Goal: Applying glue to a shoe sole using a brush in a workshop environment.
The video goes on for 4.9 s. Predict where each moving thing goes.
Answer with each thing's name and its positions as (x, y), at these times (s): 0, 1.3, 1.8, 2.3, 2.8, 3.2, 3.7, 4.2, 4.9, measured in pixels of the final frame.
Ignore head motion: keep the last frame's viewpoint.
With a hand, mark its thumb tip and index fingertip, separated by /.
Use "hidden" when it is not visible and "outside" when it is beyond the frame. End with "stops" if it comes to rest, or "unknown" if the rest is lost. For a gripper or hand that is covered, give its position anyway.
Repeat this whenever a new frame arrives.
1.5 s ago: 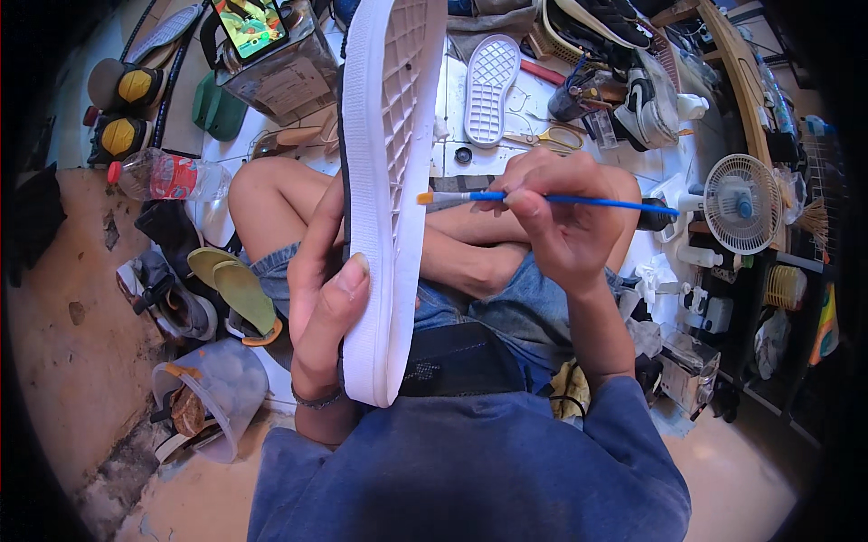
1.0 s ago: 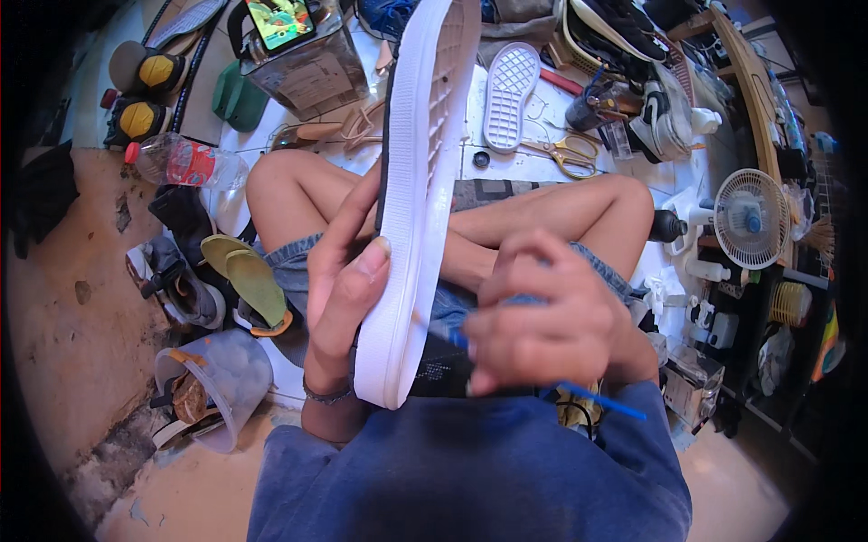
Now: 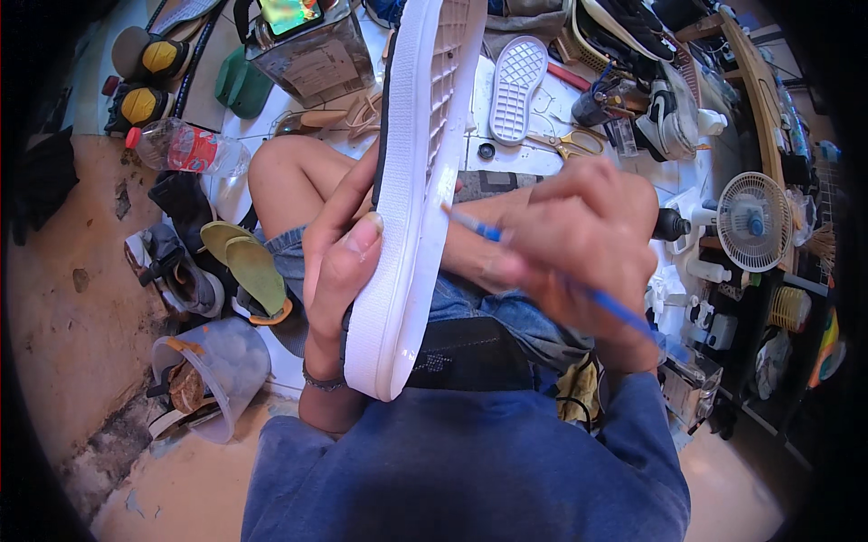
white rubber shoe sole: (415, 173) (424, 173) (404, 175) (394, 163) (377, 148) (308, 138) (301, 144) (293, 147) (420, 72)
blue-handled glue brush: (559, 274) (581, 303) (546, 290) (549, 193) (506, 311) (533, 74) (466, 87) (525, 70) (555, 333)
left hand: (351, 224)/(398, 149) (366, 273)/(408, 163) (328, 251)/(377, 147) (323, 231)/(375, 156) (331, 210)/(362, 137) (277, 215)/(301, 145) (287, 221)/(343, 165) (303, 215)/(335, 164) (381, 217)/(353, 99)
right hand: (476, 288)/(513, 267) (514, 280)/(540, 265) (468, 287)/(495, 263) (477, 201)/(501, 190) (444, 338)/(459, 313) (497, 75)/(500, 84) (454, 80)/(453, 88) (525, 62)/(513, 72) (498, 300)/(534, 293)

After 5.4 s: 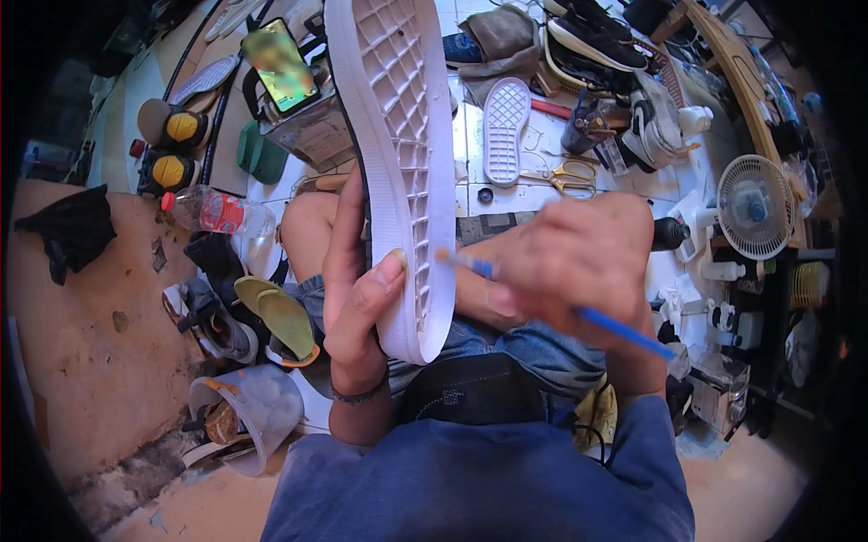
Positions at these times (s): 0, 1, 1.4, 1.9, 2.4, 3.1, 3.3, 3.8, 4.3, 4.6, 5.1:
white rubber shoe sole: (404, 156) (334, 174) (411, 164) (368, 165) (259, 209) (268, 211) (264, 209) (237, 186) (247, 189) (223, 270) (263, 353)
blue-handled glue brush: (553, 301) (553, 353) (551, 348) (556, 318) (511, 125) (485, 120) (491, 120) (517, 245) (554, 307) (554, 291) (542, 287)
left hand: (389, 273)/(361, 167) (366, 297)/(372, 185) (401, 268)/(398, 179) (390, 263)/(365, 178) (321, 244)/(291, 200) (311, 232)/(314, 195) (311, 240)/(316, 198) (274, 271)/(305, 146) (298, 291)/(327, 160) (285, 375)/(305, 168) (398, 407)/(239, 260)
right hand: (492, 311)/(512, 290) (489, 334)/(511, 315) (496, 332)/(518, 303) (490, 322)/(509, 297) (479, 124)/(495, 129) (489, 95)/(470, 122) (513, 94)/(489, 122) (470, 267)/(492, 236) (480, 291)/(522, 271) (469, 322)/(507, 295) (460, 310)/(502, 294)

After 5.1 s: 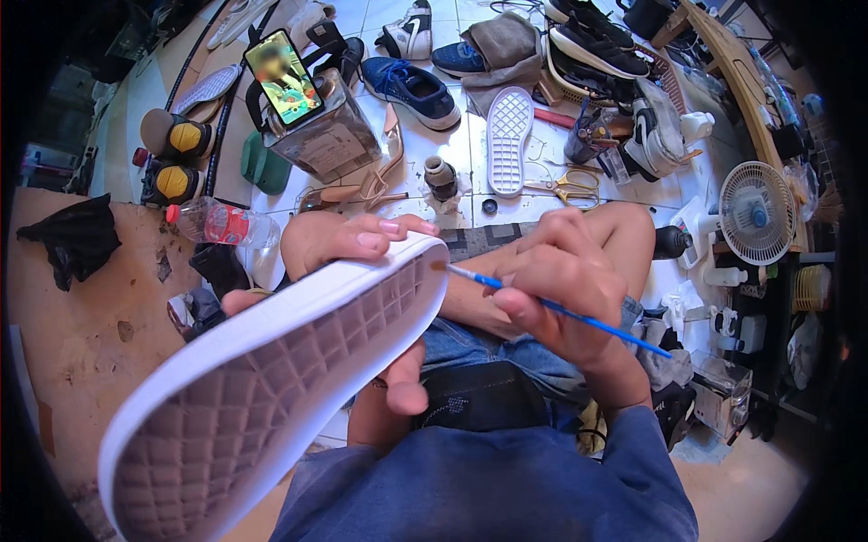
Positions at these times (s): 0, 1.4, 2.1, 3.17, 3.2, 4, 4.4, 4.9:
white rubber shoe sole: (278, 373) (360, 367) (367, 319) (348, 346) (349, 345) (358, 326) (361, 317) (378, 332)
blue-handled glue brush: (551, 306) (545, 303) (471, 130) (512, 131) (513, 138) (462, 247) (484, 254) (489, 303)
left hand: (410, 423)/(253, 282) (468, 377)/(364, 266) (428, 276)/(353, 250) (305, 307)/(311, 253) (307, 303)/(317, 250) (329, 279)/(342, 201) (332, 291)/(347, 189) (357, 296)/(361, 200)
right hand: (470, 328)/(511, 313) (467, 297)/(498, 288) (454, 119)/(463, 138) (502, 123)/(488, 136) (498, 134)/(488, 142) (421, 270)/(422, 252) (431, 279)/(441, 263) (446, 325)/(454, 308)

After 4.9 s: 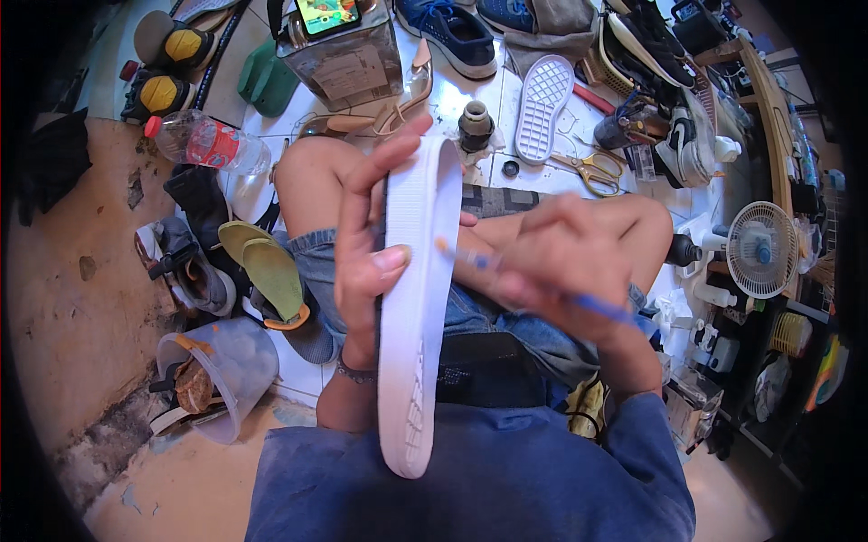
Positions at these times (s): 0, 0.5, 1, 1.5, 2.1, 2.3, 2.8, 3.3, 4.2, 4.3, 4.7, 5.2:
white rubber shoe sole: (414, 305) (440, 323) (438, 319) (417, 297) (403, 245) (402, 209) (465, 233) (464, 252) (447, 251) (442, 251) (452, 252) (355, 174)
blue-handled glue brush: (545, 285) (544, 343) (534, 276) (530, 90) (557, 89) (571, 109) (625, 204) (624, 274) (610, 312) (611, 289) (571, 396) (570, 90)
left hand: (397, 256)/(407, 130) (424, 246)/(438, 167) (419, 236)/(439, 174) (387, 234)/(419, 188) (353, 244)/(413, 234) (357, 215)/(385, 175) (412, 220)/(427, 137) (404, 221)/(440, 148) (346, 158)/(432, 115) (362, 162)/(434, 116) (400, 183)/(439, 122) (257, 182)/(351, 135)
right hand: (487, 301)/(505, 284) (498, 325)/(510, 309) (497, 282)/(506, 261) (515, 81)/(511, 90) (575, 70)/(533, 87) (561, 106)/(555, 109) (568, 209)/(576, 199) (576, 277)/(590, 260) (544, 319)/(573, 296) (543, 322)/(574, 301) (517, 372)/(535, 350) (542, 81)/(543, 94)

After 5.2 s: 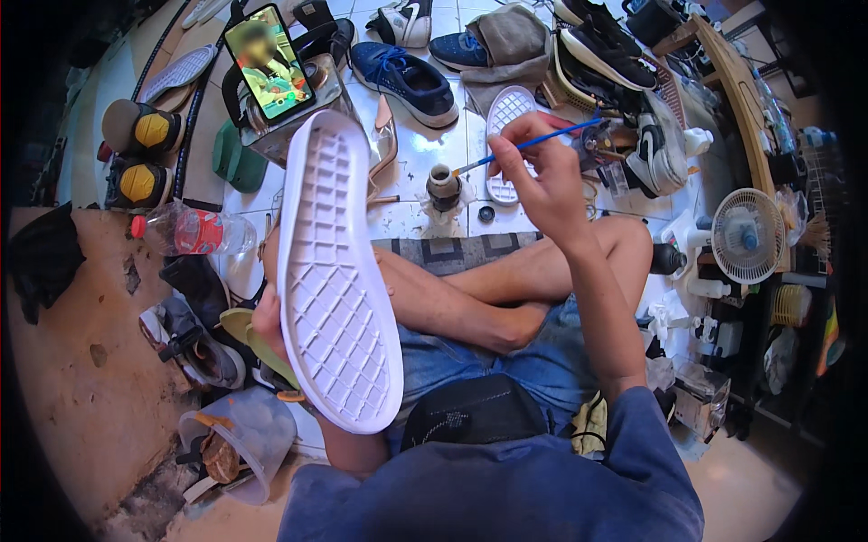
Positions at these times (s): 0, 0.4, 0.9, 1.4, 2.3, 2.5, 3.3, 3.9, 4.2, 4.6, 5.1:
white rubber shoe sole: (335, 271) (339, 234) (357, 228) (380, 255) (335, 274) (284, 299) (402, 315) (417, 303) (412, 304) (396, 289) (530, 343)
blue-handled glue brush: (526, 145) (456, 161) (528, 214) (556, 443) (583, 430) (565, 482) (607, 346) (570, 340) (561, 380) (559, 430) (587, 215)
left hand: (249, 297)/(326, 227) (290, 267)/(344, 221) (281, 273)/(361, 207) (259, 356)/(379, 203) (275, 314)/(393, 135) (233, 283)/(362, 114) (282, 460)/(403, 264) (360, 337)/(395, 242) (341, 340)/(403, 246) (324, 405)/(410, 244) (473, 353)/(545, 338)
right hand: (497, 143)/(500, 153) (442, 160)/(443, 160) (515, 216)/(512, 208) (487, 450)/(510, 416) (515, 464)/(534, 419) (502, 488)/(532, 463) (498, 360)/(530, 333) (495, 364)/(525, 343) (493, 398)/(520, 374) (497, 477)/(501, 448) (648, 231)/(615, 217)

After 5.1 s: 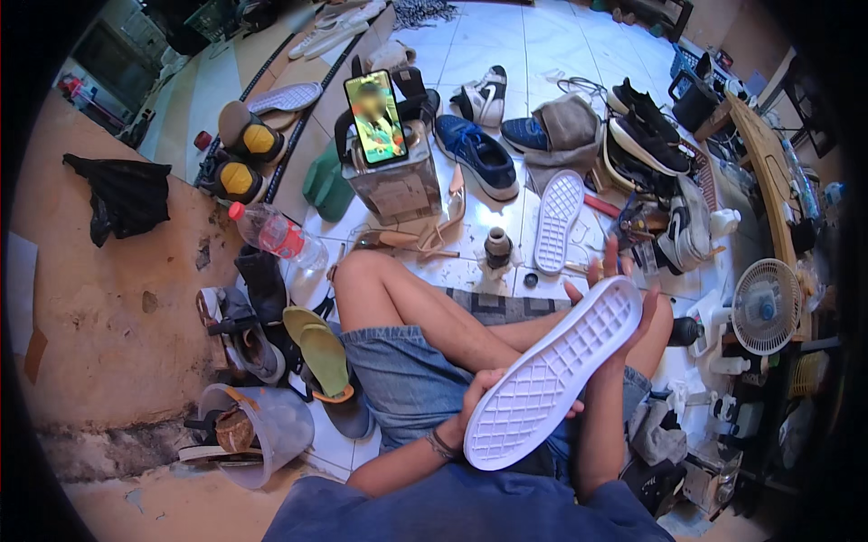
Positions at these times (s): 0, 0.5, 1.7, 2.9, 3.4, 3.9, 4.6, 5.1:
white rubber shoe sole: (549, 375) (529, 385) (545, 302) (374, 322) (387, 400) (405, 400) (446, 403) (467, 434)
blue-handled glue brush: (608, 274) (591, 290) hidden (574, 414) (548, 450) (551, 433) (555, 305) (536, 291)
left hand: (500, 374)/(563, 376) (391, 100)/(353, 73) (450, 385)/(483, 350) (403, 428)/(392, 286) (417, 479)/(409, 322) (425, 447)/(441, 331) (443, 514)/(502, 447) (454, 397)/(431, 317)
right hand: (658, 288)/(630, 276) (606, 305)/(598, 297) (670, 240)/(664, 227) (530, 429)/(548, 402) (505, 434)/(526, 418) (497, 426)/(519, 420) (581, 305)/(545, 304) (564, 273)/(542, 297)

